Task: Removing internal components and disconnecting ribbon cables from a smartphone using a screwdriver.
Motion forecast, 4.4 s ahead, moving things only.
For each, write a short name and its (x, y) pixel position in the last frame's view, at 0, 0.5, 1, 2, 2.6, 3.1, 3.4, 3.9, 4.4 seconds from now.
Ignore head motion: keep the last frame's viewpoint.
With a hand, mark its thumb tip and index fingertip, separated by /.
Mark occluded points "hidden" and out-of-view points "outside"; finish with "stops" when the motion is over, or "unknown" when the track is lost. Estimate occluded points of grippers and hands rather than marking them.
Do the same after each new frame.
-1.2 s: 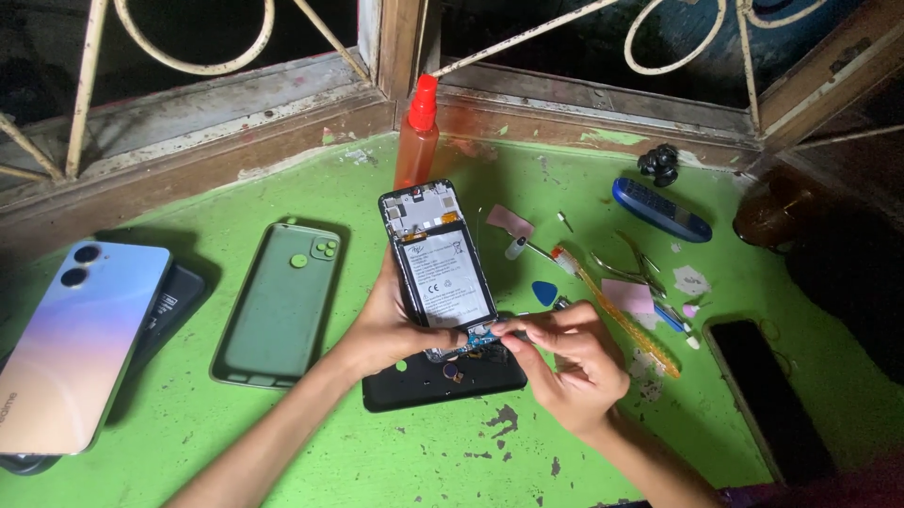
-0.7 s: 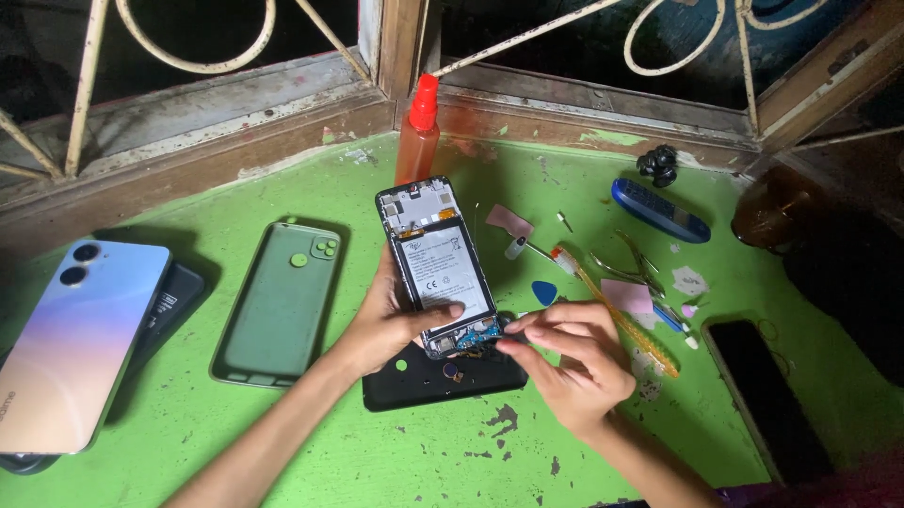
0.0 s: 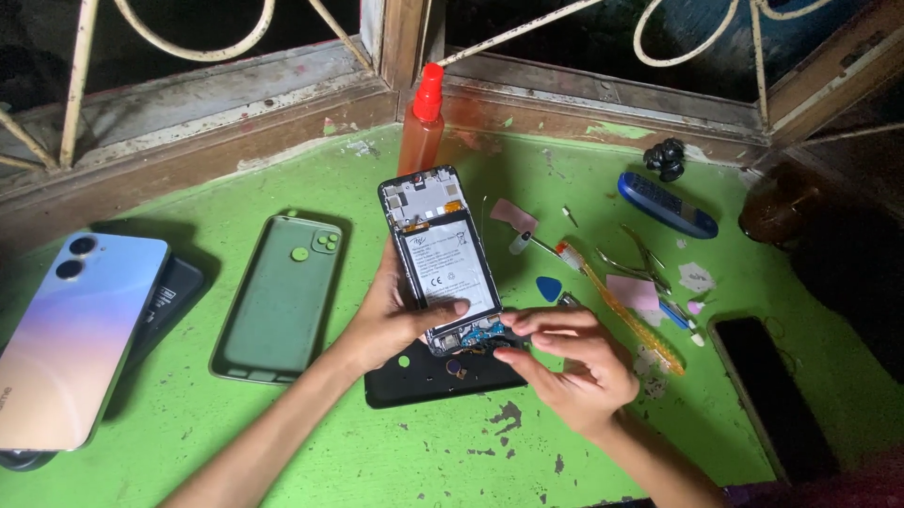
left hand: (465, 315)/(428, 222) (464, 315)/(429, 222) (465, 312)/(429, 226) (460, 305)/(424, 225) (460, 309)/(429, 226) (461, 301)/(426, 238) stops
right hand: (499, 362)/(535, 337) (526, 342)/(546, 328) (513, 336)/(540, 314) (484, 346)/(497, 323) (496, 327)/(487, 331) (502, 323)/(489, 322) (502, 315)/(493, 317) (488, 320)/(484, 321) (490, 323)/(484, 322)

